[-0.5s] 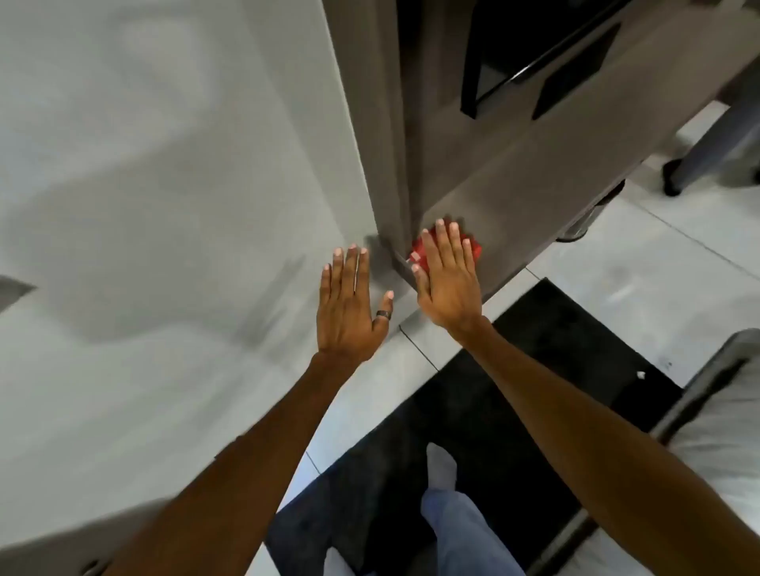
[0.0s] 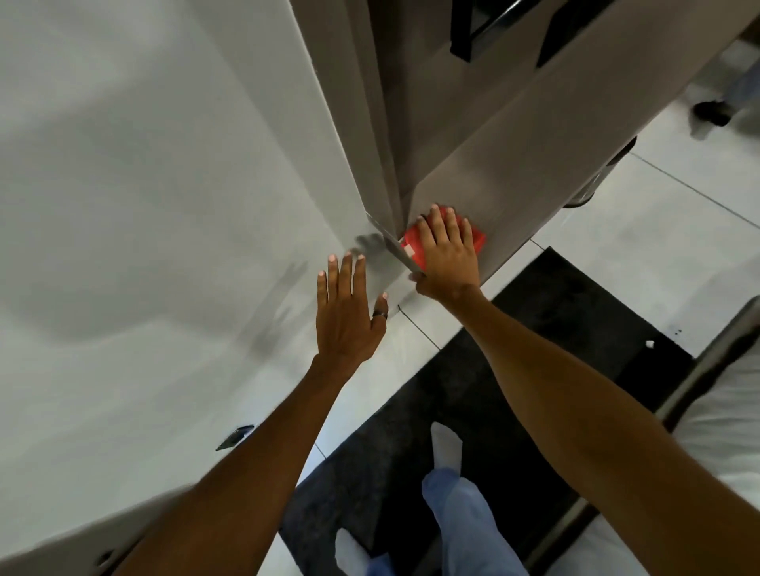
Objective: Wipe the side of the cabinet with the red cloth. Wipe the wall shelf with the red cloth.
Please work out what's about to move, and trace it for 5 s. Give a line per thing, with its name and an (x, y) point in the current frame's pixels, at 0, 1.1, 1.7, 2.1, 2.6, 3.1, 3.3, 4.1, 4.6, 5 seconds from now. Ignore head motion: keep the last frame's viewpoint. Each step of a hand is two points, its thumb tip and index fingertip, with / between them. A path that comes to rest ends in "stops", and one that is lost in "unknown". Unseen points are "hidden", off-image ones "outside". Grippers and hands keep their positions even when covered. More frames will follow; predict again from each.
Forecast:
red cloth: (442, 241) hidden outside outside outside outside outside outside outside outside

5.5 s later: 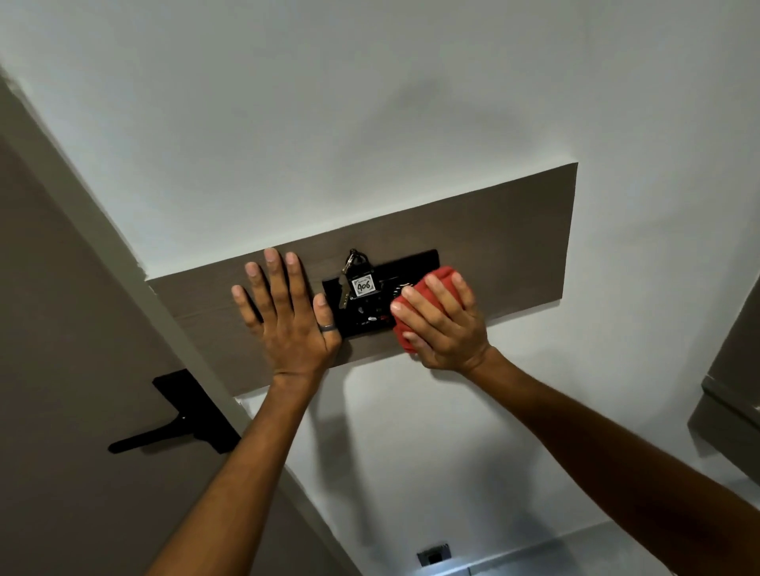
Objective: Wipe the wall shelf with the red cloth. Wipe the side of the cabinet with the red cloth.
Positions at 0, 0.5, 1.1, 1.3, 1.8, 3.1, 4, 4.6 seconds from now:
red cloth: (427, 308) (440, 318) (376, 309) (384, 314) (376, 323) (421, 279) (559, 374) outside
left hand: (312, 291)/(279, 254) (310, 290)/(277, 254) (311, 294)/(279, 256) (309, 295)/(277, 257) (311, 295)/(279, 256) (313, 294)/(279, 256) (507, 383)/(496, 340) (750, 395)/(716, 368)
right hand: (409, 322)/(396, 292) (417, 327)/(411, 303) (342, 319)/(344, 281) (361, 324)/(354, 286) (351, 338)/(339, 306) (388, 277)/(387, 244) (563, 348)/(563, 340) outside

